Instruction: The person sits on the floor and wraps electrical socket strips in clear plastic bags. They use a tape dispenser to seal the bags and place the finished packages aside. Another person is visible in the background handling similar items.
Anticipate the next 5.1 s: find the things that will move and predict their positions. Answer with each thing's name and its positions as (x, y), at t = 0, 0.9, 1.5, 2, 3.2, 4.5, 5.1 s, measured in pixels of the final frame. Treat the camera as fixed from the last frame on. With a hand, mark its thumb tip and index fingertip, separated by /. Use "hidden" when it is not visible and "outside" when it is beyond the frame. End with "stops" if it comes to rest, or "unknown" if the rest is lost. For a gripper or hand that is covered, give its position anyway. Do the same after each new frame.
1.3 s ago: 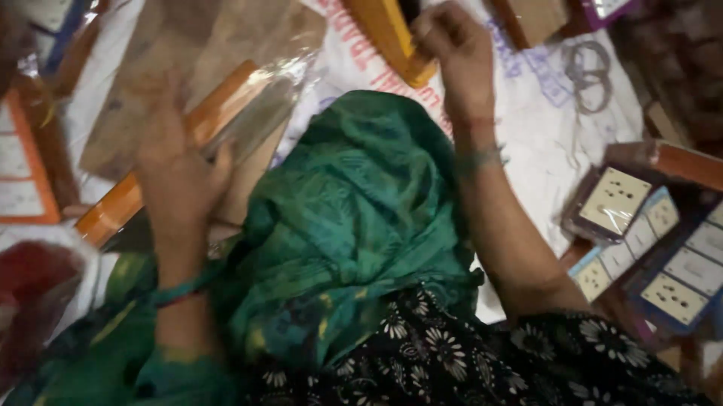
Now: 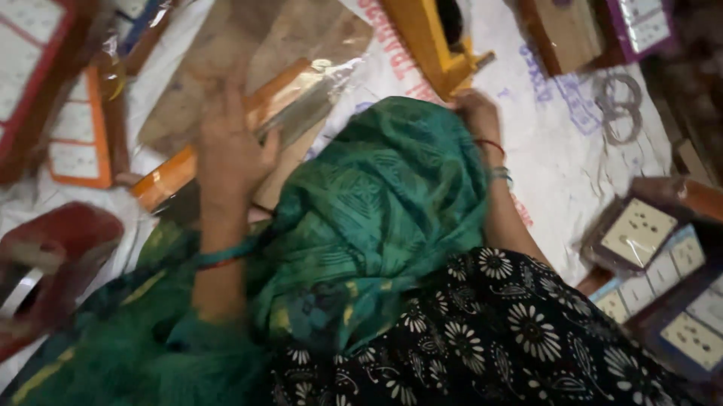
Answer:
orange socket strip in clear plastic bag: (235, 133) (243, 137) (254, 149) (256, 145) (249, 118) (250, 70) (248, 117)
left hand: (276, 129)/(235, 61) (276, 125)/(289, 91) (309, 148)/(270, 83) (164, 203)/(152, 178) (189, 190)/(181, 177) (259, 142)/(199, 110) (286, 124)/(183, 28)
right hand: (460, 88)/(462, 90) (312, 106)/(337, 104) (301, 137)/(316, 116) (306, 131)/(318, 120) (287, 181)/(283, 168) (291, 182)/(291, 170) (305, 116)/(302, 12)

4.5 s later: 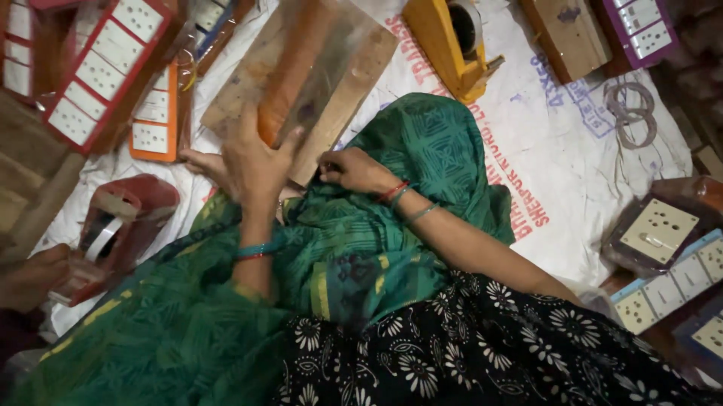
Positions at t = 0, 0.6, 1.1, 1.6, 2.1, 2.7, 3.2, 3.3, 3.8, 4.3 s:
orange socket strip in clear plastic bag: (296, 73) (299, 86) (309, 78) (302, 85) (308, 83) (297, 78) (298, 83) (299, 85) (296, 86) (293, 89)
left hand: (299, 135)/(253, 105) (329, 89)/outside (302, 77)/(282, 44) (296, 92)/(277, 23) (281, 73)/(289, 63) (255, 83)/(251, 41) (237, 68)/(249, 65) (224, 61)/(236, 56) (205, 68)/(251, 36) (247, 63)/(246, 39)
right hand: (323, 177)/(323, 167) (342, 94)/(345, 11) unknown

